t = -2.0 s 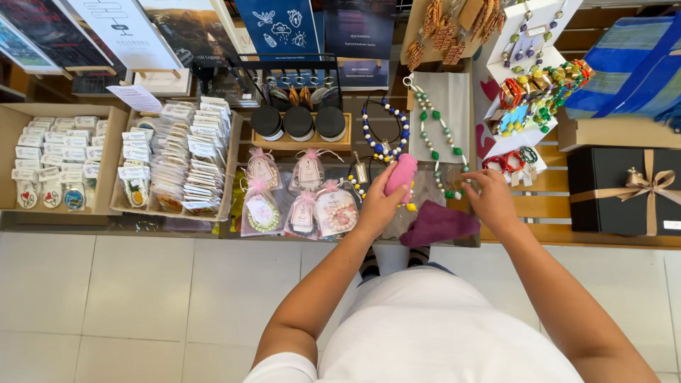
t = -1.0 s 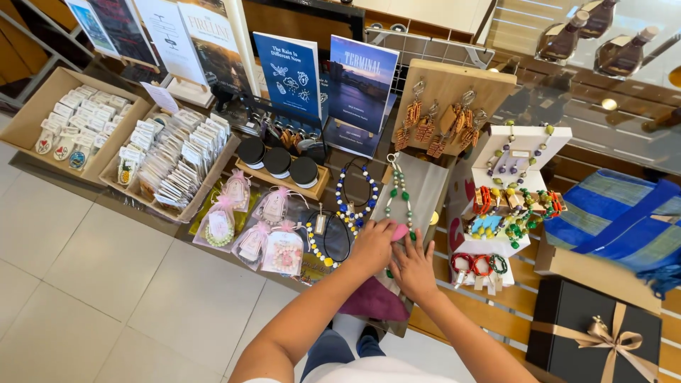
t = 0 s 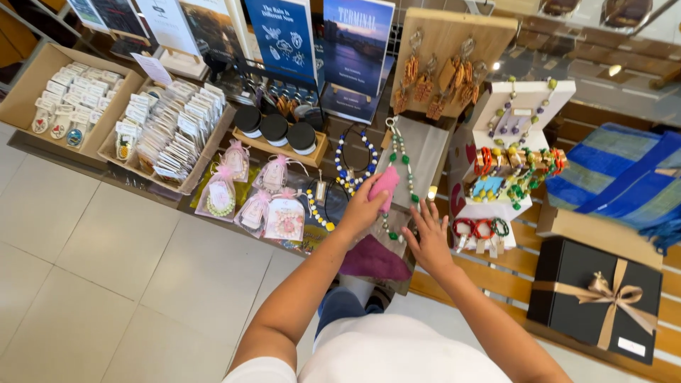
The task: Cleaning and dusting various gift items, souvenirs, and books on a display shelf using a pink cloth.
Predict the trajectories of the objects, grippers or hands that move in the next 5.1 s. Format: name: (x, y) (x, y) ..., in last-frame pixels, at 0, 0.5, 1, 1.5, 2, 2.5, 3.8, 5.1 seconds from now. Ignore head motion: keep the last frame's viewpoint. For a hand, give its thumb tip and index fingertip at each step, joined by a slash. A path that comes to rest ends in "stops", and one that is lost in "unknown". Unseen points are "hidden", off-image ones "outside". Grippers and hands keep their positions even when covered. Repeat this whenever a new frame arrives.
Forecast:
pink cloth: (385, 186) (418, 170) (417, 134) (419, 181) (388, 197) (313, 196) (277, 214) (255, 241)
left hand: (386, 193)/(383, 176) (406, 184)/(418, 165) (405, 148)/(410, 128) (404, 189)/(418, 172) (378, 210)/(385, 189) (309, 206)/(313, 188) (269, 219)/(277, 198) (248, 254)/(258, 224)
right hand: (404, 231)/(412, 208) (399, 213)/(413, 189) (398, 215)/(413, 189) (397, 217)/(412, 191) (396, 219)/(404, 199) (374, 218)/(378, 203) (308, 243)/(303, 233) (300, 259)/(298, 247)

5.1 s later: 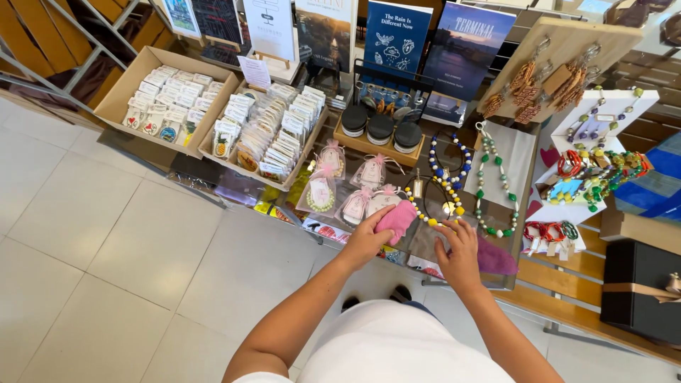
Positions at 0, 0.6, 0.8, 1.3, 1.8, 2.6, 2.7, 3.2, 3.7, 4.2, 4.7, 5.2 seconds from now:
pink cloth: (397, 221) (452, 205) (459, 219) (458, 223) (444, 209) (413, 197) (408, 197) (403, 189) (414, 183) (426, 151) (387, 175) (347, 243)
purple cloth: (493, 257) (469, 244) (475, 242) (486, 241) (500, 238) (490, 241) stops
left hand: (393, 232)/(397, 206) (442, 216)/(453, 196) (447, 227)/(464, 213) (443, 231)/(463, 220) (431, 213)/(448, 204) (402, 195)/(417, 191) (399, 194)/(413, 190) (393, 186)/(405, 187) (405, 183)/(419, 182) (414, 156)/(430, 143) (382, 180)/(393, 168) (344, 250)/(356, 234)
right hand: (436, 241)/(437, 228) (477, 252)/(482, 235) (468, 252)/(471, 232) (485, 247)/(483, 230) (473, 227)/(468, 209) (420, 194)/(432, 179) (416, 193)/(431, 176) (410, 203)/(429, 187) (413, 210)/(423, 200) (408, 209)/(414, 201) (391, 216)/(395, 204) (355, 254)/(361, 244)

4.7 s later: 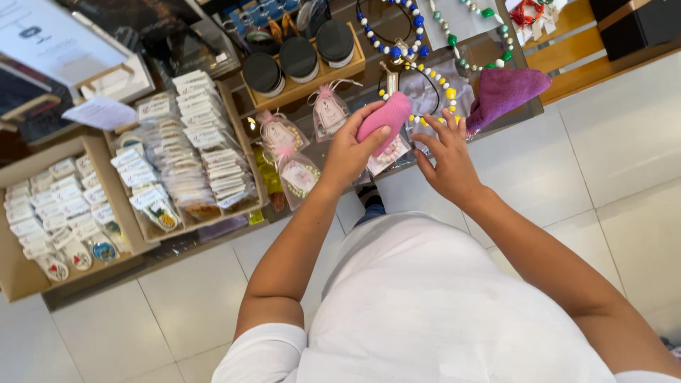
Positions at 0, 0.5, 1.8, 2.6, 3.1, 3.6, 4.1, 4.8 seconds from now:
pink cloth: (385, 120) (403, 219) (296, 238) (334, 213) (347, 207) (306, 198) (213, 197) (199, 199)
pink sheer pouch with green bracelet: (298, 176) (298, 176) (298, 176) (298, 176) (298, 176) (298, 176) (294, 188) (281, 203)
left hand: (388, 131)/(384, 106) (407, 229)/(404, 203) (283, 246)/(292, 218) (322, 229)/(332, 198) (335, 220)/(341, 189) (306, 216)/(306, 188) (210, 204)/(214, 183) (196, 206)/(200, 183)
right hand: (417, 155)/(413, 140) (412, 218)/(413, 206) (310, 217)/(306, 196) (365, 186)/(360, 166) (369, 186)/(362, 166) (335, 195)/(324, 176) (287, 223)/(278, 210) (284, 178)/(270, 170)

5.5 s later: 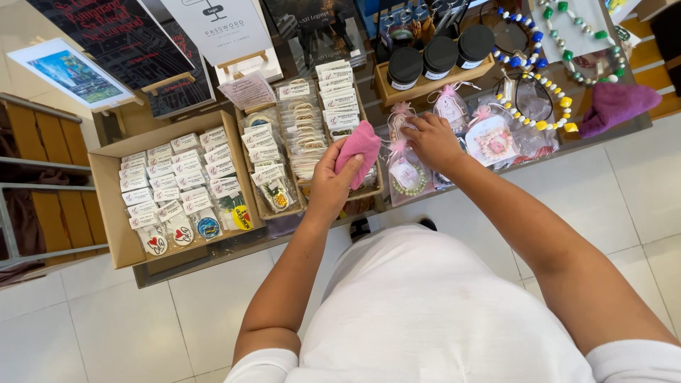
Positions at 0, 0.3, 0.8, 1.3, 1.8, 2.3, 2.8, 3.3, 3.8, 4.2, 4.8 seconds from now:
pink cloth: (359, 151) (362, 149) (366, 146) (370, 148) (373, 147) (367, 147) (361, 153) (369, 147) (377, 140) (375, 139) (357, 148)
left hand: (359, 156)/(358, 140) (366, 159)/(358, 132) (368, 159)/(359, 128) (370, 159)/(364, 130) (373, 158)/(366, 129) (368, 158)/(359, 129) (361, 163)/(354, 136) (370, 160)/(362, 133) (380, 151)/(369, 127) (378, 149)/(367, 126) (359, 157)/(350, 134)
right hand: (410, 145)/(402, 130) (412, 140)/(403, 129) (400, 194)/(392, 172) (409, 188)/(396, 170) (415, 184)/(397, 168) (417, 142)/(406, 132) (416, 139)/(403, 129) (419, 132)/(406, 118) (420, 186)/(409, 172) (416, 187)/(403, 175) (412, 140)/(404, 126)

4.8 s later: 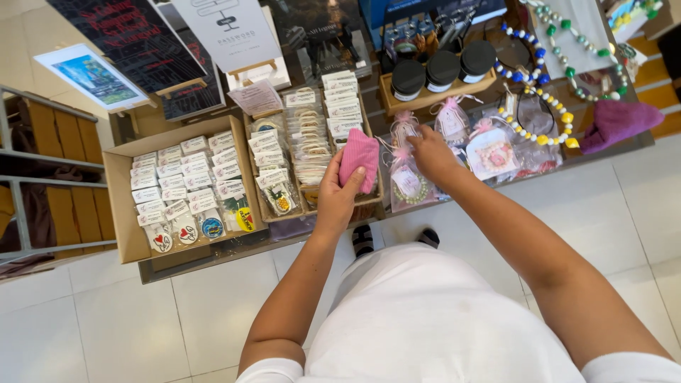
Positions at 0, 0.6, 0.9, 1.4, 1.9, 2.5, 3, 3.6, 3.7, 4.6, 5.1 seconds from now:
pink cloth: (360, 159) (350, 161) (352, 163) (361, 162) (365, 163) (367, 171) (361, 175) (360, 178) (361, 179) (405, 178) (439, 164)
left hand: (361, 168)/(352, 145) (353, 172)/(342, 148) (355, 172)/(344, 149) (363, 173)/(353, 150) (366, 174)/(360, 150) (365, 186)/(364, 158) (358, 192)/(359, 162) (358, 193)/(357, 165) (359, 194)/(359, 166) (405, 193)/(400, 166) (441, 178)/(435, 151)
right hand: (414, 151)/(406, 138) (409, 162)/(403, 157) (413, 195)/(407, 187) (414, 198)/(406, 183) (411, 202)/(406, 184) (405, 205)/(397, 186) (400, 208)/(397, 197) (398, 199)/(398, 184) (401, 198)/(400, 183) (441, 195)/(441, 173) (448, 193)/(445, 171)

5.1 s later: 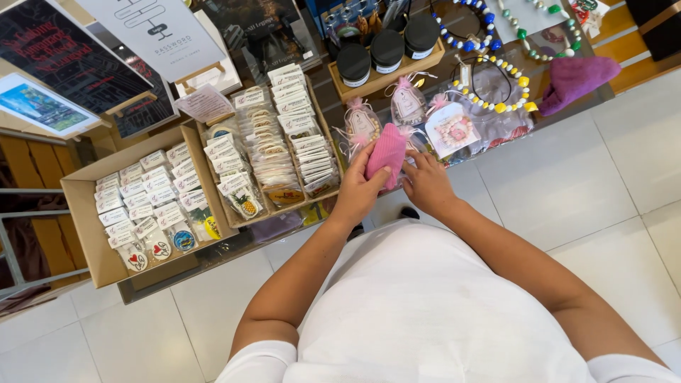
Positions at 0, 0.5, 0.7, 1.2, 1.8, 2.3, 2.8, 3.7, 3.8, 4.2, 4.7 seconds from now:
pink cloth: (386, 154) (390, 149) (388, 144) (343, 113) (412, 185) (309, 229) (234, 255) (291, 227) (283, 235) (233, 258) (147, 289)
left hand: (388, 168)/(382, 141) (393, 162)/(387, 138) (392, 157)/(385, 132) (349, 126)/(330, 101) (421, 206)/(418, 184) (299, 243)/(304, 225) (231, 273)/(228, 254) (285, 245)/(288, 227) (276, 249)/(278, 231) (226, 273)/(228, 254) (143, 305)/(145, 289)
right hand: (405, 181)/(399, 159) (454, 142)/(450, 128) (449, 151)/(445, 132) (436, 161)/(430, 150) (421, 165)/(403, 173) (319, 219)/(313, 207) (305, 216)/(298, 208) (307, 226)/(300, 218) (294, 241)/(284, 235) (240, 270)/(228, 261) (187, 294)/(182, 276)

